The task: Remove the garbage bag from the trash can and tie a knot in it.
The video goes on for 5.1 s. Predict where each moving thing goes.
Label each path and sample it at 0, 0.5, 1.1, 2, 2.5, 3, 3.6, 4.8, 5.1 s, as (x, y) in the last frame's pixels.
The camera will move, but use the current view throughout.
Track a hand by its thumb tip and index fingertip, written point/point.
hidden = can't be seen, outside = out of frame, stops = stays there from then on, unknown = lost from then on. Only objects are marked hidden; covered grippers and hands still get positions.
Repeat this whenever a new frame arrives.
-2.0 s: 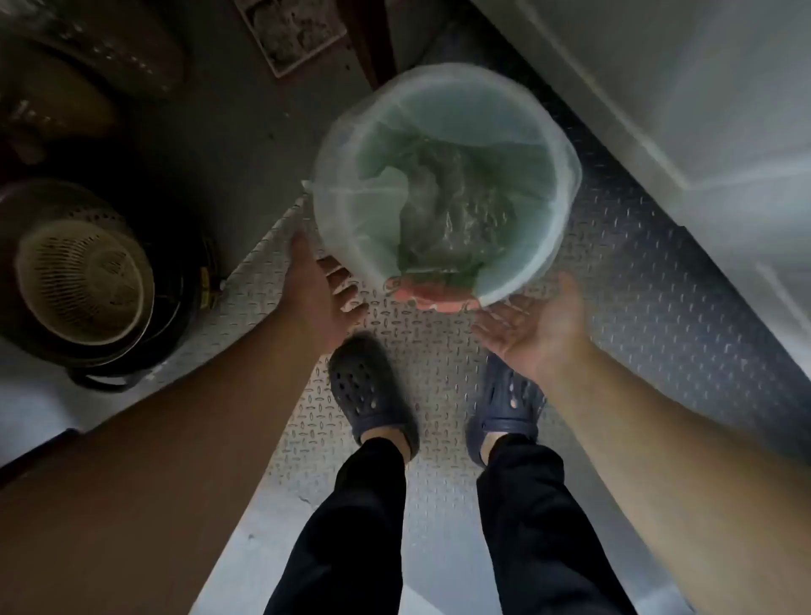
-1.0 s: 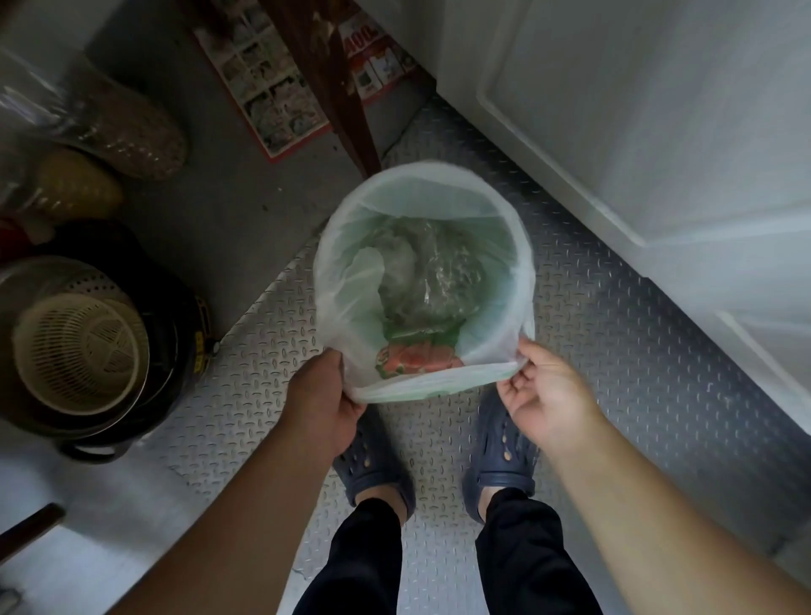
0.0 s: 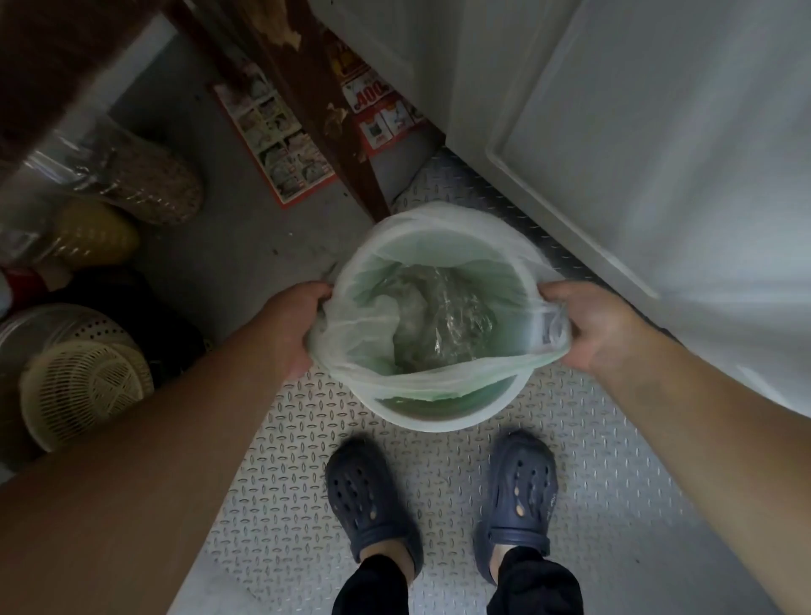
translucent plastic garbage bag: (435, 311) (438, 305) (435, 327) (426, 319) (415, 325) (425, 322) (425, 315) (425, 338) (442, 347)
left hand: (341, 296)/(356, 309) (313, 220)/(298, 232) (248, 307)/(248, 292) (350, 371)/(348, 327) (347, 358)/(348, 315) (297, 275)/(324, 273) (279, 274)/(279, 287) (401, 242)/(428, 246) (426, 215)/(447, 222)
right hand: (533, 300)/(523, 300) (554, 249)/(576, 252) (615, 274)/(631, 272) (492, 355)/(500, 247) (475, 303)/(488, 238) (543, 281)/(506, 293) (562, 280)/(519, 263) (399, 264)/(393, 264) (418, 298)/(417, 301)

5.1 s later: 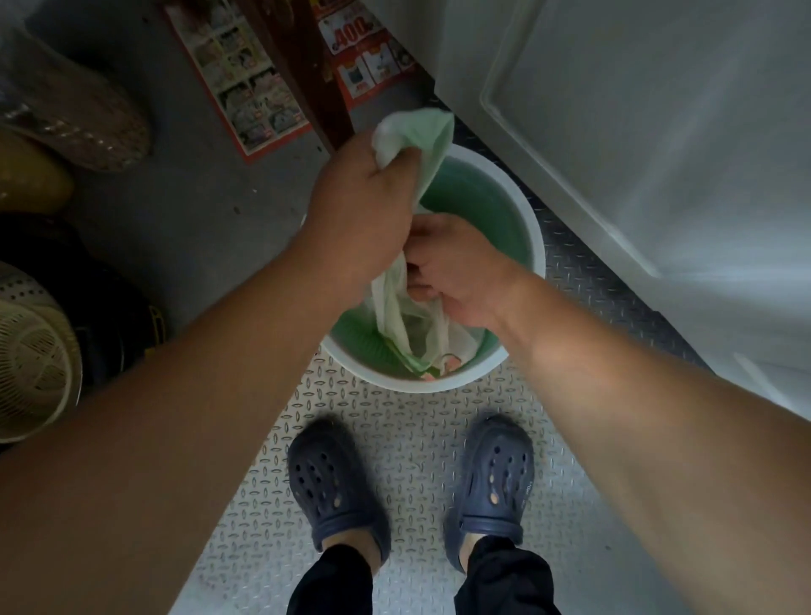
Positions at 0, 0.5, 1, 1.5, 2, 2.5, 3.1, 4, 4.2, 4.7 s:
translucent plastic garbage bag: (418, 317) (426, 322) (437, 301) (439, 301) (441, 296) (419, 287) (415, 277) (382, 281) (380, 280) hidden
left hand: (406, 150)/(431, 158) (488, 182)/(479, 181) (444, 288)/(369, 189) (441, 282)/(432, 244) (422, 260)/(436, 269) (417, 213)/(435, 242) (291, 225)/(290, 277) (339, 171)/(354, 223) (275, 247)/(299, 289) unknown
right hand: (394, 259)/(391, 260) (391, 251)/(388, 255) (418, 190)/(387, 224) (424, 220)/(418, 240) (429, 271)/(428, 254) (431, 250)/(441, 237) (513, 299)/(514, 316) (372, 245)/(377, 258) (394, 245)/(408, 265) unknown

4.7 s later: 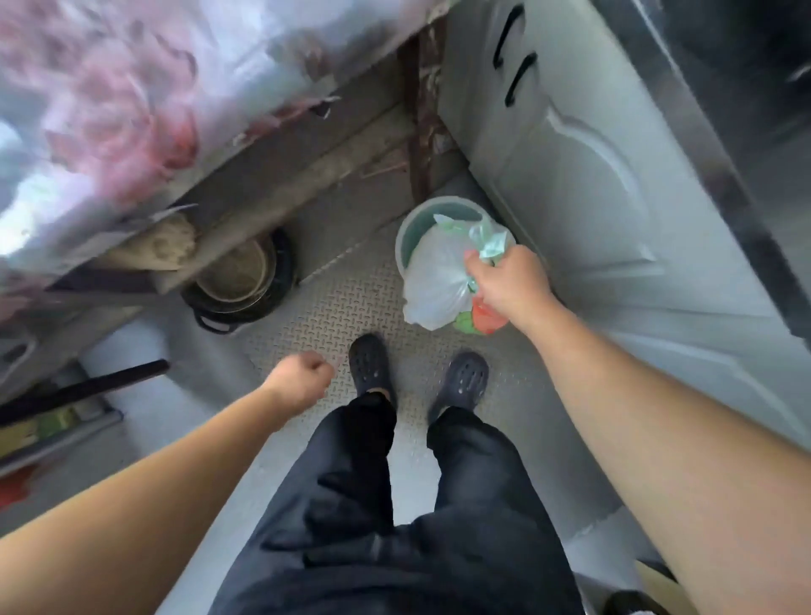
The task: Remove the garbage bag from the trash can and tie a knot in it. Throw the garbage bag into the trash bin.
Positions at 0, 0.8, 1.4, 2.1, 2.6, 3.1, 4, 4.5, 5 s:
translucent plastic garbage bag: (450, 276) (551, 378) (449, 386) (183, 583) outside outside outside outside outside
left hand: (326, 367)/(320, 385) (107, 544)/(128, 566) outside outside outside outside outside outside outside
right hand: (466, 252)/(472, 274) (593, 419)/(600, 443) (419, 453)/(434, 485) outside outside outside outside outside outside

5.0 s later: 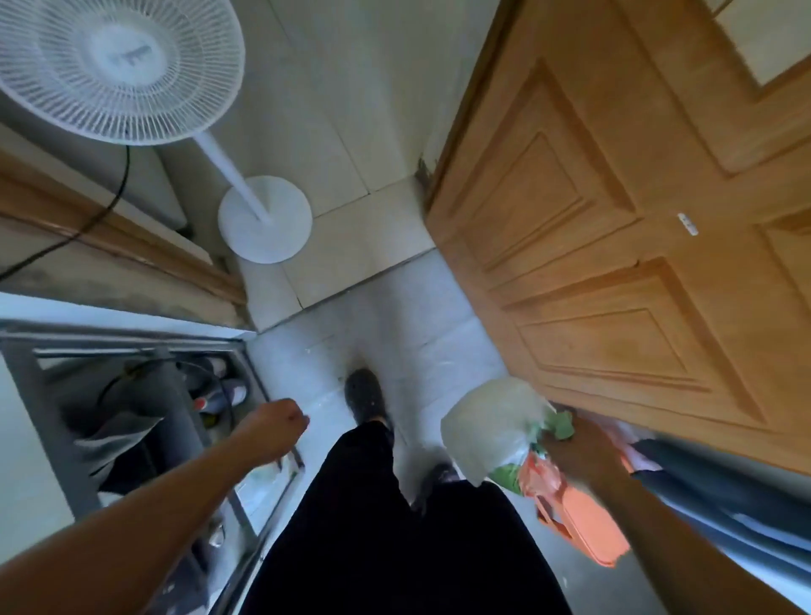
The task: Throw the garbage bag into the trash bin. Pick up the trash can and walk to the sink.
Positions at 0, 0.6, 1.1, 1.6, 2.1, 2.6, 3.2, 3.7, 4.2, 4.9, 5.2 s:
translucent plastic garbage bag: (501, 435) (432, 309) (418, 277) (417, 264) (420, 265) (420, 265) (420, 265) hidden hidden hidden hidden
left hand: (302, 413)/(299, 428) (352, 379)/(349, 388) (365, 363)/(360, 376) (360, 368)/(361, 378) (345, 386)/(346, 403) (339, 461)/(347, 475) outside outside outside outside outside
right hand: (541, 435)/(545, 440) (440, 293)/(444, 298) (429, 274)/(434, 272) (429, 274)/(444, 257) (418, 340)/(427, 348) (518, 354)/(535, 355) (427, 357)/(442, 353) outside outside outside outside

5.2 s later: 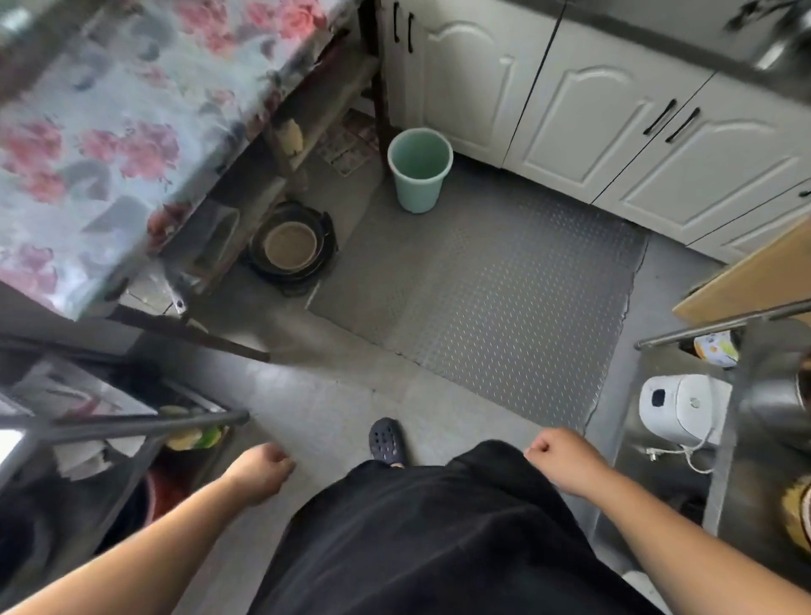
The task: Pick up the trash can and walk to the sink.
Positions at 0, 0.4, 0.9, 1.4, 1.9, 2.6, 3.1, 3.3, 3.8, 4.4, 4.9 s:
green trash can with white rim: (419, 167) (419, 167) (419, 167) (419, 167) (419, 167) (410, 178) (388, 168) (382, 170) (406, 277) (446, 436) (411, 516)
left hand: (289, 466)/(282, 483) (350, 279)/(351, 289) (388, 197)/(388, 205) (363, 134)/(362, 142) (402, 173)/(401, 184) (404, 184)/(400, 179) (381, 166)/(380, 173) (389, 176)/(387, 171) (432, 279)/(434, 285) (488, 451)/(502, 443) (440, 516)/(451, 507)
right hand: (528, 453)/(543, 468) (589, 395)/(609, 396) (549, 158)/(560, 151) (470, 125)/(479, 135) (445, 199)/(450, 201) (461, 202)/(464, 206) (491, 127)/(500, 122) (491, 108)/(501, 103) (461, 124)/(473, 115) (419, 205)/(425, 196) (282, 288)/(288, 278)

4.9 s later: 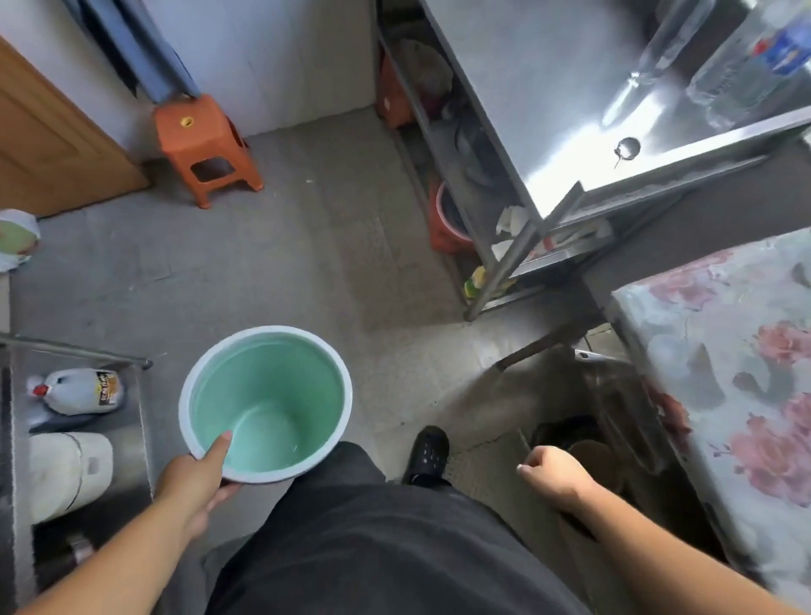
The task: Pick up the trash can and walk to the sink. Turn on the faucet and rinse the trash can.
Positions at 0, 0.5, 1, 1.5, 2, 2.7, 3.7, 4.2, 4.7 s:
green trash can with white rim: (266, 403) (226, 320) (186, 193) (214, 65) outside outside outside outside outside
left hand: (232, 436)/(229, 449) (196, 344)/(196, 356) (154, 205)/(147, 219) (174, 77)/(171, 84) outside/(215, 1) outside outside outside outside
right hand: (518, 469)/(525, 482) (405, 282)/(415, 282) (410, 241)/(415, 238) (371, 95)/(377, 97) (341, 34)/(343, 32) outside outside outside outside

